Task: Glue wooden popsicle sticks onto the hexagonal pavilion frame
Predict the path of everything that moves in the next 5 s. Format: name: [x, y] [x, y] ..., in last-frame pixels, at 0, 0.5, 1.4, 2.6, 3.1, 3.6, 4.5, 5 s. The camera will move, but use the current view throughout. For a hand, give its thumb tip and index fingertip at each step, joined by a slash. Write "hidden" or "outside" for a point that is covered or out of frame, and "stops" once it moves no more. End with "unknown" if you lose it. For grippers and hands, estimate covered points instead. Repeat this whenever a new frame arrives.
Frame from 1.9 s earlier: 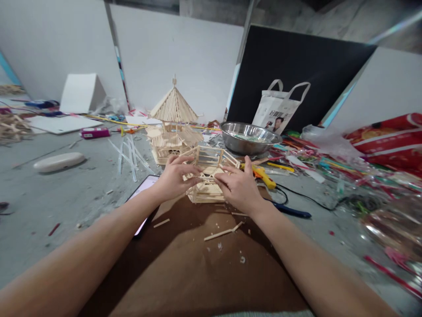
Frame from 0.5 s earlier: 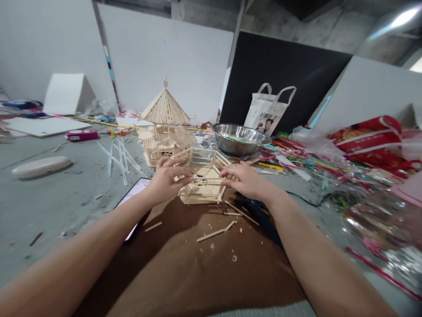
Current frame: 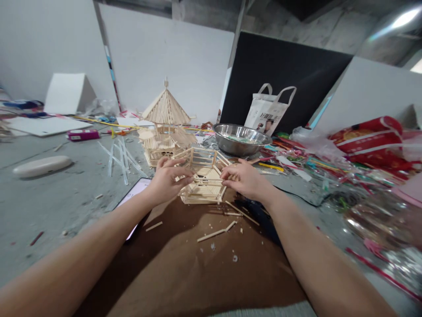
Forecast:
left hand: [192, 179]/[193, 179] [192, 178]/[193, 178] [192, 178]/[193, 178] [192, 179]/[192, 179] [192, 179]/[192, 179] [192, 179]/[192, 179] [185, 169]/[187, 167] [204, 210]/[201, 215]
right hand: [223, 182]/[223, 183] [223, 179]/[219, 180] [224, 182]/[224, 185] [224, 182]/[224, 184] [224, 182]/[224, 184] [224, 182]/[224, 184] [232, 169]/[229, 174] [260, 185]/[260, 185]

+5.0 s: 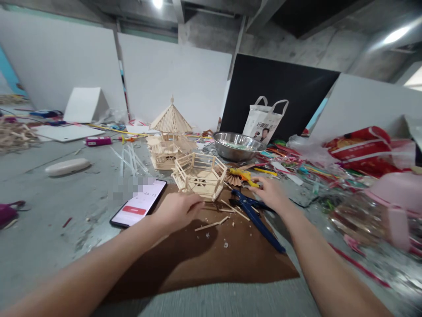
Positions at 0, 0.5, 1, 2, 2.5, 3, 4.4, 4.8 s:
yellow hot glue gun: [245, 176] [245, 176] [245, 177] [228, 162] [218, 168] [217, 169] [217, 168] [249, 163]
left hand: [201, 202]/[198, 208] [196, 215]/[201, 214] [200, 217]/[200, 218] [200, 219]/[199, 223] stops
right hand: [250, 185]/[250, 186] [260, 205]/[254, 204] [256, 178]/[258, 180] [225, 173]/[222, 173] [211, 173]/[216, 184] [210, 173]/[215, 185] [211, 173]/[217, 183] [244, 164]/[249, 180]

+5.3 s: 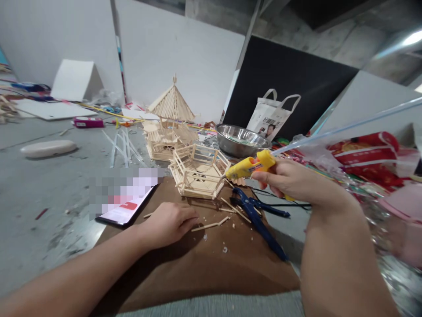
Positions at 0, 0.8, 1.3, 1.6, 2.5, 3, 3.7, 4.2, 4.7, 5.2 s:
yellow hot glue gun: [255, 166] [251, 166] [250, 166] [253, 166] [248, 194] [242, 205] [240, 204] [241, 204] [240, 205] [238, 203]
right hand: [251, 173]/[262, 185] [249, 176]/[262, 183] [248, 174]/[258, 180] [249, 174]/[258, 180] [243, 202]/[244, 193] [237, 211]/[239, 201] [234, 212]/[238, 200] stops

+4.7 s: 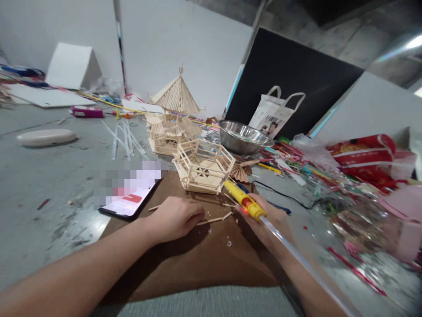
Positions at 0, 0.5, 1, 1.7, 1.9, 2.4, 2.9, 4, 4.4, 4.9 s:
yellow hot glue gun: [246, 201] [243, 199] [246, 201] [245, 203] [251, 202] [261, 198] [260, 198] hidden [262, 178] [292, 177]
left hand: [201, 216]/[202, 218] [201, 216]/[201, 219] [201, 215]/[201, 218] [201, 215]/[201, 218] [201, 216]/[201, 218] [201, 216]/[201, 218] [201, 216]/[201, 219] [200, 215]/[198, 219] [180, 181]/[180, 179] [183, 189]/[187, 179]
right hand: [240, 207]/[244, 197] [239, 207]/[242, 195] [242, 208]/[244, 198] [240, 208]/[241, 199] [243, 207]/[245, 196] [247, 203]/[251, 193] [246, 202]/[251, 192] [232, 204]/[233, 193] [254, 184]/[252, 189] [273, 171]/[272, 178]

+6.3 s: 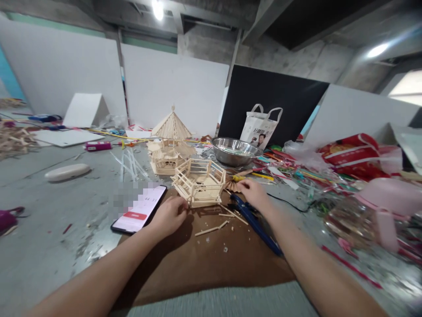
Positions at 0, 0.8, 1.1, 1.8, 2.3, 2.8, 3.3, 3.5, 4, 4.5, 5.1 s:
left hand: [184, 210]/[187, 212] [173, 200]/[177, 201] [160, 185]/[162, 181] [169, 176]/[174, 170] [164, 164]/[165, 162] [178, 204]/[181, 206] [181, 209]/[183, 202] [180, 209]/[183, 202] [186, 210]/[183, 213] [196, 220]/[198, 214] [191, 214]/[184, 210]
right hand: [238, 184]/[237, 186] [218, 202]/[219, 199] [219, 202]/[219, 200] [218, 206]/[219, 205] [223, 204]/[221, 202] [219, 207]/[218, 202] [218, 210]/[215, 203] [221, 209]/[216, 205] [209, 220]/[202, 211] [222, 206]/[217, 205] [211, 220]/[207, 215]

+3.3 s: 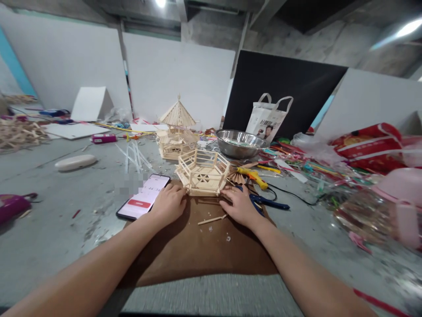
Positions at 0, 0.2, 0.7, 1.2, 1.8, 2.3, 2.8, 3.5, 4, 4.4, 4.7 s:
left hand: [184, 199]/[186, 192] [184, 198]/[187, 192] [189, 200]/[187, 203] [199, 209]/[201, 204] [194, 203]/[188, 200] [192, 202]/[186, 196] [195, 205]/[188, 196] [195, 205]/[189, 196] [194, 203]/[189, 193] [194, 203]/[191, 190] [193, 202]/[194, 195]
right hand: [222, 200]/[219, 194] [224, 199]/[220, 196] [212, 210]/[205, 201] [225, 197]/[220, 196] [214, 210]/[211, 205] [214, 207]/[211, 201] [211, 208]/[210, 195] [210, 208]/[210, 195] [209, 207]/[210, 192] [212, 202]/[212, 191] [224, 198]/[221, 199]

